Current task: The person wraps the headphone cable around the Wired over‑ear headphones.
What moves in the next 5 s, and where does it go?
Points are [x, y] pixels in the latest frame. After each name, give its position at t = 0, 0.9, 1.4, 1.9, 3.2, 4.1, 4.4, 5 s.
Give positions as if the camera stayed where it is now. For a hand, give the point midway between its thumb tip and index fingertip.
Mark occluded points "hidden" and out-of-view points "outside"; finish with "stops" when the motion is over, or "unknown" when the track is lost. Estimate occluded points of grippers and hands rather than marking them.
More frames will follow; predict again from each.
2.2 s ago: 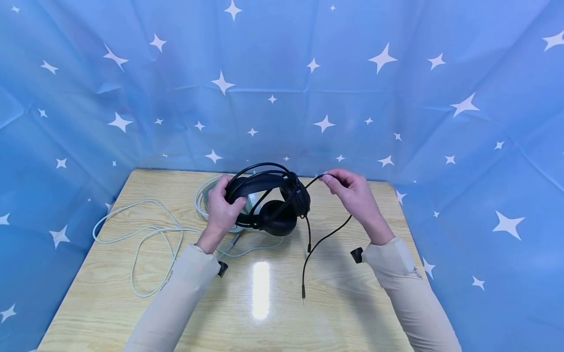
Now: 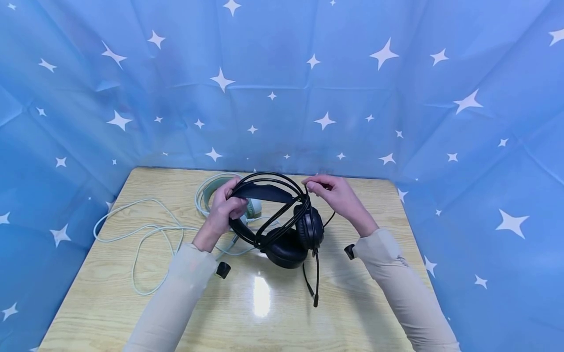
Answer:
black over-ear headset: [280, 221] [287, 216] [292, 197] [291, 190] [283, 187] [273, 189] [274, 191] [275, 202]
left hand: [251, 200] [248, 195] [246, 190] [247, 189] [245, 186] [247, 187] [249, 190] [255, 195]
right hand: [313, 184] [311, 194] [304, 210] [291, 220] [280, 234] [291, 236] [295, 231] [312, 223]

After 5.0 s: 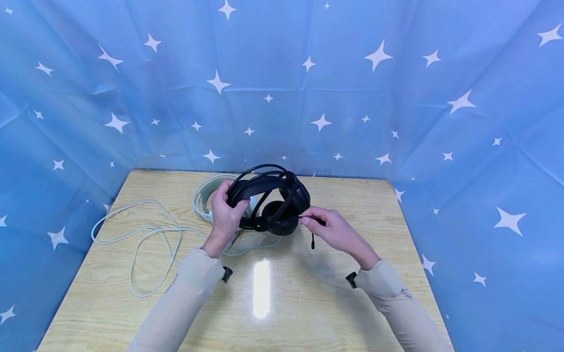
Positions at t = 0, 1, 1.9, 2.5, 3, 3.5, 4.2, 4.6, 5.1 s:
black over-ear headset: [271, 202] [276, 219] [278, 220] [278, 221] [279, 224] [281, 229] [286, 229] [298, 219] [326, 215]
left hand: [251, 195] [258, 203] [257, 204] [257, 202] [258, 198] [266, 191] [277, 189] [261, 192] [236, 201]
right hand: [308, 223] [323, 197] [312, 192] [309, 195] [306, 197] [309, 198] [314, 201] [331, 200] [357, 203]

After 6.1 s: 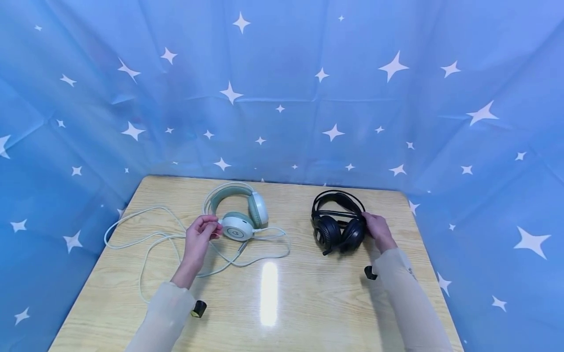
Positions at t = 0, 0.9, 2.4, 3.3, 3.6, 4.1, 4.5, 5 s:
mint green and white over-ear headset: [237, 211] [237, 211] [239, 210] [241, 209] [247, 210] [266, 222] [269, 229] [270, 234]
left hand: [223, 222] [213, 213] [216, 204] [225, 183] [231, 181] [249, 187] [254, 192] [265, 194]
right hand: [372, 215] [382, 213] [387, 219] [374, 213] [353, 212] [317, 213] [307, 213] [306, 220]

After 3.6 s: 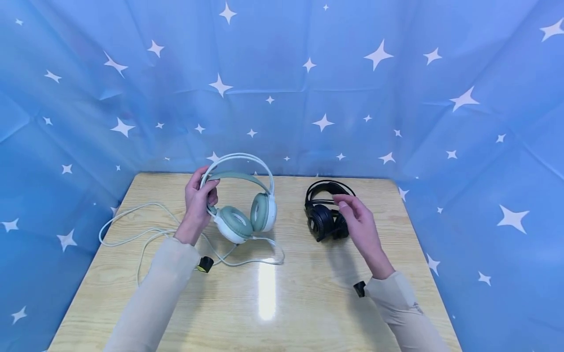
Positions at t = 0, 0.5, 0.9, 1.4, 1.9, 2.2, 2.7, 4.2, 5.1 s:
mint green and white over-ear headset: [241, 200] [259, 209] [263, 216] [264, 221] [268, 218] [267, 222] [266, 225] [270, 223] [270, 222]
left hand: [224, 174] [241, 178] [247, 183] [258, 184] [261, 187] [260, 197] [262, 201] [261, 198] [256, 202]
right hand: [344, 199] [309, 202] [300, 202] [299, 208] [301, 207] [299, 207] [298, 207] [298, 201] [300, 199]

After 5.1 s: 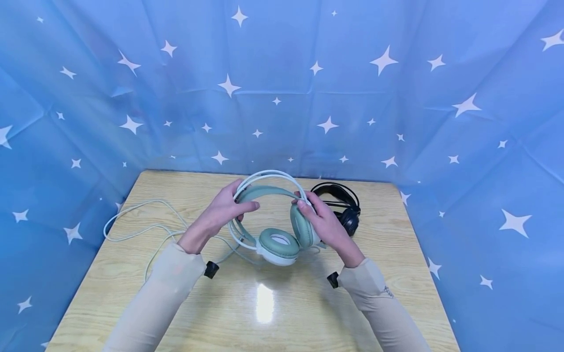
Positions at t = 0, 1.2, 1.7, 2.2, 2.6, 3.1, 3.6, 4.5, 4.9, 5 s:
mint green and white over-ear headset: [275, 220] [260, 212] [252, 209] [245, 205] [236, 194] [237, 193] [244, 200] [242, 207] [244, 215] [243, 217]
left hand: [262, 200] [235, 187] [216, 188] [207, 185] [192, 179] [200, 176] [218, 178] [220, 183] [222, 189] [222, 191]
right hand: [304, 198] [334, 207] [345, 230] [325, 236] [325, 247] [324, 244] [302, 237] [293, 214] stops

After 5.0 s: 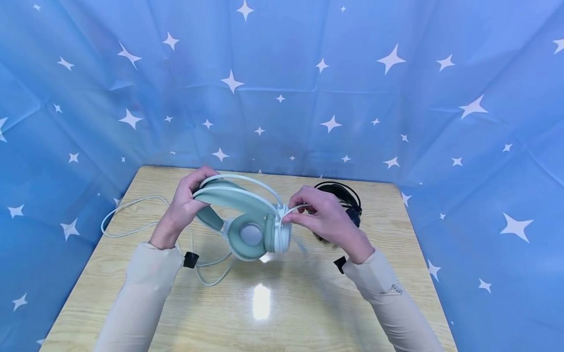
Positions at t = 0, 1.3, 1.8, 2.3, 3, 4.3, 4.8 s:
mint green and white over-ear headset: [247, 217] [253, 219] [258, 201] [270, 186] [268, 181] [261, 180] [259, 184]
left hand: [225, 190] [211, 182] [213, 172] [226, 171] [229, 174] [235, 178] [233, 181]

